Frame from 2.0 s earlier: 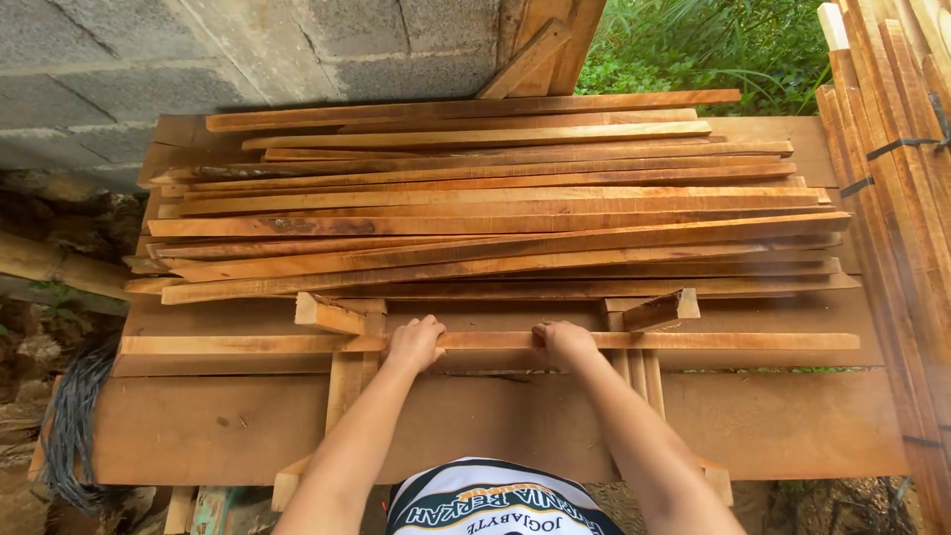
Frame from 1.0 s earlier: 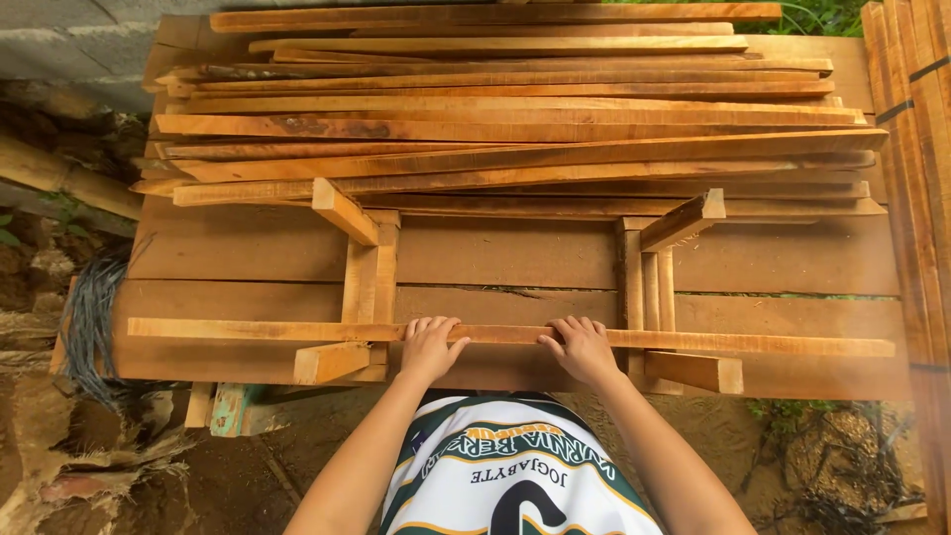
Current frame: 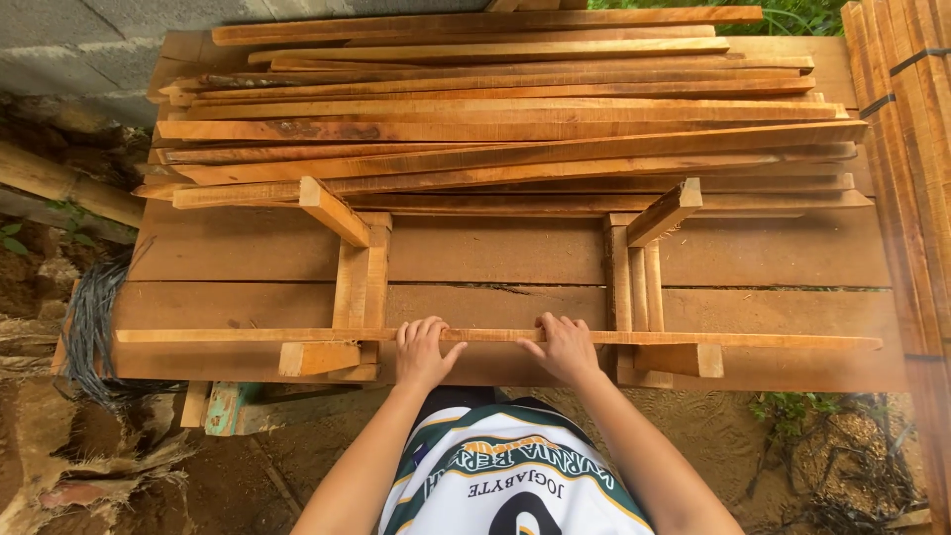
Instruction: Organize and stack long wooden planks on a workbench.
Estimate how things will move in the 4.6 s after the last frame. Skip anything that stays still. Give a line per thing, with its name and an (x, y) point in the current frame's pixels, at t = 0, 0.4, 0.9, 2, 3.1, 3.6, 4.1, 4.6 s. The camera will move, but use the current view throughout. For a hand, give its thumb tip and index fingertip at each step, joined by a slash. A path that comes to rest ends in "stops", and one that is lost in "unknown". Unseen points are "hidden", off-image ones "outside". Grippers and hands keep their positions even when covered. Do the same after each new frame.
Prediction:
orange wooden plank with slanted end: (523, 152) (523, 152) (523, 152) (523, 152) (510, 180) (484, 263) (498, 288) (510, 319)
left hand: (462, 348)/(446, 330) (454, 341)/(445, 320) (452, 339)/(443, 308) (477, 227)/(469, 203) (428, 207)/(436, 177) (439, 273)/(439, 243) (444, 301)/(445, 277) (456, 336)/(444, 311)
right hand: (524, 342)/(543, 328) (526, 343)/(536, 322) (529, 341)/(539, 322) (531, 227)/(550, 202) (578, 209)/(582, 172) (546, 296)/(550, 269) (540, 308)/(539, 283) (534, 324)/(538, 312)

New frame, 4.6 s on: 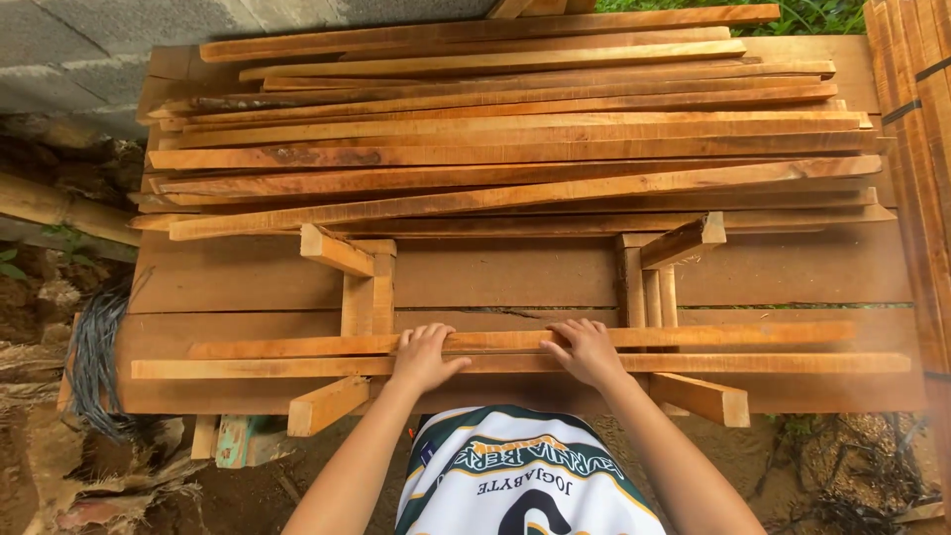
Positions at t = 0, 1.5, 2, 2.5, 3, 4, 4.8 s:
bowed wooden plank with dark marks: (526, 195) (526, 195) (526, 195) (526, 195) (526, 195) (518, 221) (505, 292)
left hand: (466, 360)/(452, 332) (467, 377)/(455, 341) (456, 383)/(452, 343) (461, 382)/(449, 345) (464, 282)/(457, 258) (418, 238)/(414, 204) (437, 303)/(441, 287)
right hand: (545, 345)/(549, 330) (529, 364)/(536, 342) (529, 386)/(538, 343) (522, 384)/(539, 342) (550, 254)/(569, 229) (606, 239)/(615, 207) (544, 290)/(560, 286)

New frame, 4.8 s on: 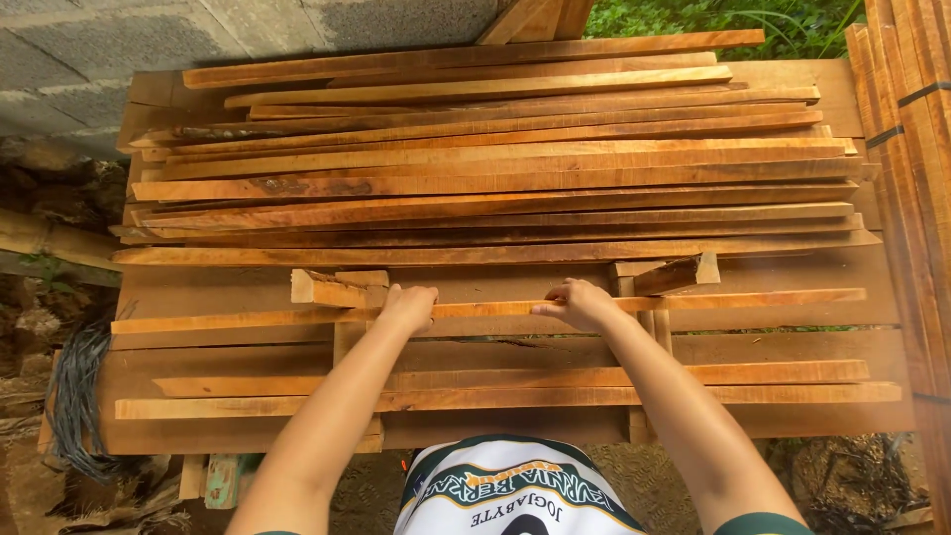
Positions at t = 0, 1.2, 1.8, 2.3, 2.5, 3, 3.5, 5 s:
bowed wooden plank with dark marks: (495, 309) (509, 354) stops
left hand: (426, 321)/(429, 304) (480, 398)/(443, 344) (467, 415)/(451, 366) (466, 416)/(452, 365) (466, 417)/(451, 366) (465, 417)/(452, 365) (463, 416)/(451, 365) (434, 399)/(444, 358)
right hand: (534, 310)/(549, 304) (534, 360)/(545, 347) (518, 363)/(531, 344) (517, 363)/(523, 342) (515, 359)/(520, 340) (512, 360)/(517, 348) (511, 364)/(523, 345) (546, 400)/(534, 375)

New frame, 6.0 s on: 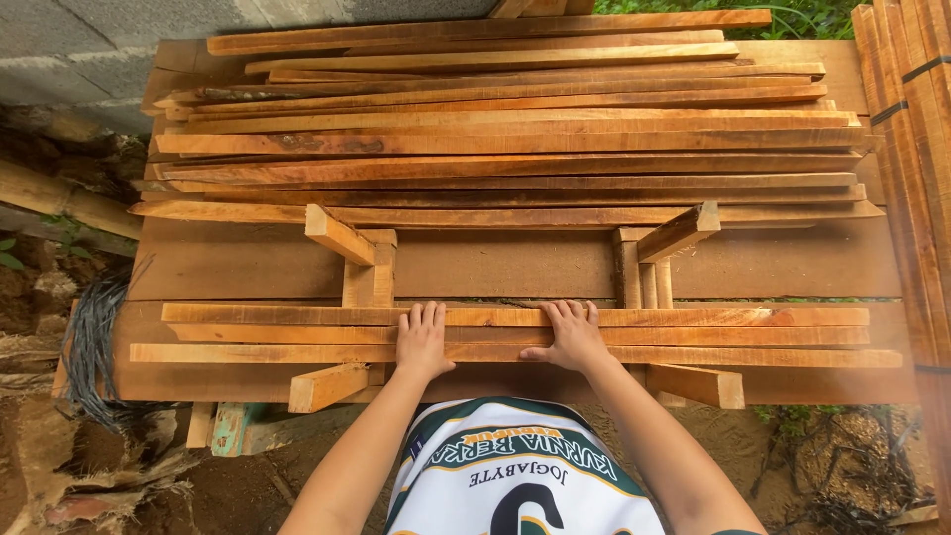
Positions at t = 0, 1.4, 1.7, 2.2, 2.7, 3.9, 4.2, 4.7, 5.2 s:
long wooden plank with pointed ends: (508, 217) (508, 217) (507, 216) (500, 217) (516, 182) (512, 284) (519, 288) (522, 304) (524, 304)
left hand: (450, 367)/(439, 305) (462, 258)/(458, 237) (451, 241)/(447, 214) (448, 238)/(445, 218) (446, 199)/(447, 169) (458, 303)/(456, 279) (462, 302)/(455, 282) (466, 321)/(452, 297) (475, 340)/(450, 299)
right hand: (523, 354)/(539, 306) (544, 246)/(558, 230) (555, 239)/(563, 208) (564, 238)/(563, 209) (590, 207)/(596, 174) (549, 301)/(550, 277) (539, 298)/(545, 285) (535, 313)/(542, 298) (536, 315)/(544, 294)

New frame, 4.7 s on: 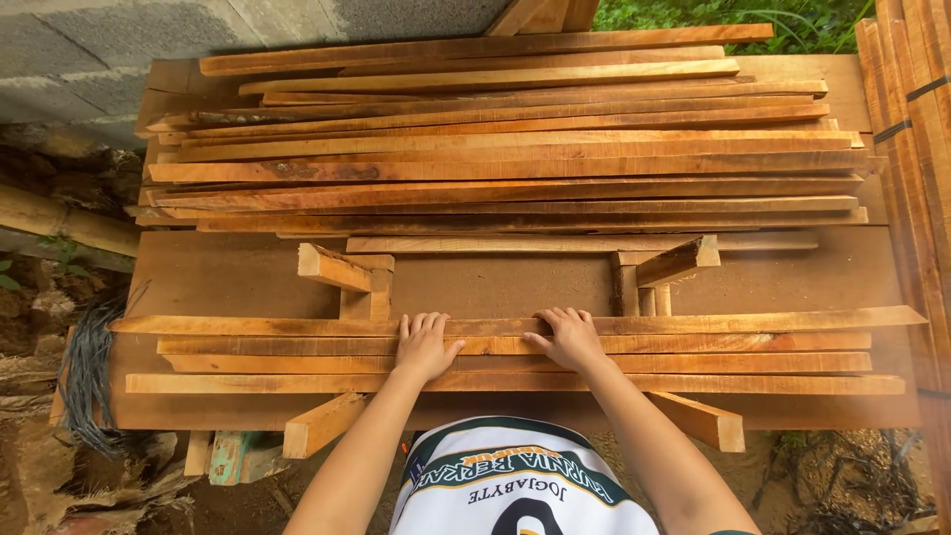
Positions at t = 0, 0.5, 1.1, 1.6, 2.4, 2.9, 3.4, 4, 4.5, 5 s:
long wooden plank with pointed ends: (516, 327) (517, 327) (519, 327) (518, 318) (513, 303) stops
thin reddish-brown wooden plank: (505, 192) (505, 192) (505, 192) (505, 192) (511, 211) (535, 232) (531, 224) (522, 333) (527, 363) (524, 375)
left hand: (460, 344)/(446, 319) (469, 363)/(444, 322) (467, 357)/(445, 318) (453, 327)/(445, 305) (467, 242)/(458, 207) (452, 233)/(451, 226) (450, 244)/(442, 217) (470, 359)/(459, 335) (471, 383)/(465, 358) (470, 393)/(465, 367)
right hand: (528, 335)/(536, 319) (529, 338)/(538, 315) (533, 327)/(537, 315) (533, 316)/(535, 307) (554, 239)/(566, 195) (569, 249)/(568, 217) (602, 231)/(601, 204) (573, 347)/(588, 320) (565, 381)/(568, 357) (556, 396)/(565, 371)

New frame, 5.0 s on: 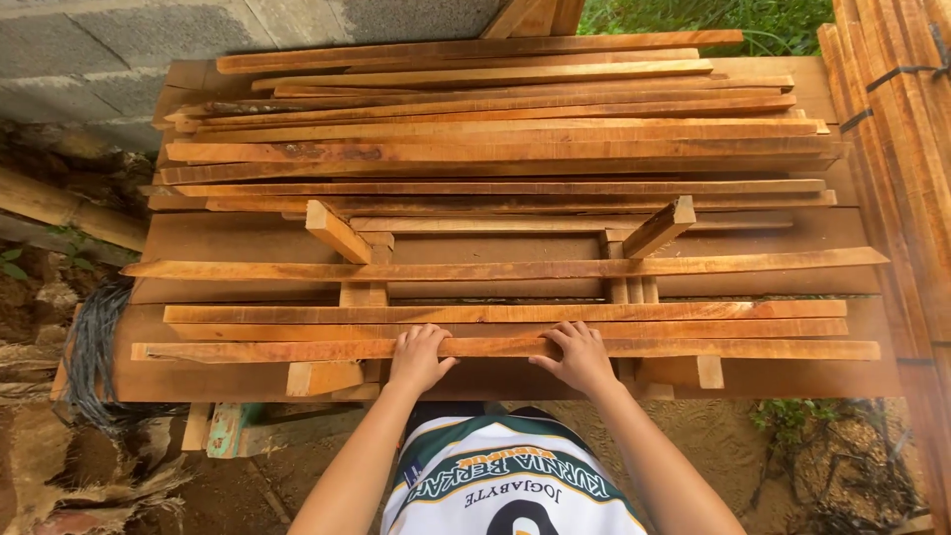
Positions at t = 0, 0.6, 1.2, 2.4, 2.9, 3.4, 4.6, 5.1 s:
thin reddish-brown wooden plank: (505, 346) (487, 345) (492, 351) (494, 353) (493, 346) (506, 297) (492, 340) (501, 338)
left hand: (453, 363)/(448, 338) (451, 363)/(448, 336) (442, 365)/(444, 342) (450, 372)/(447, 350) (454, 363)/(455, 344) (453, 319)/(453, 301) (449, 365)/(449, 343) (455, 357)/(451, 337)
right hand: (535, 361)/(543, 339) (525, 360)/(531, 333) (528, 369)/(525, 340) (522, 371)/(523, 345) (530, 363)/(532, 341) (524, 316)/(525, 293) (521, 361)/(523, 337) (517, 357)/(523, 329)

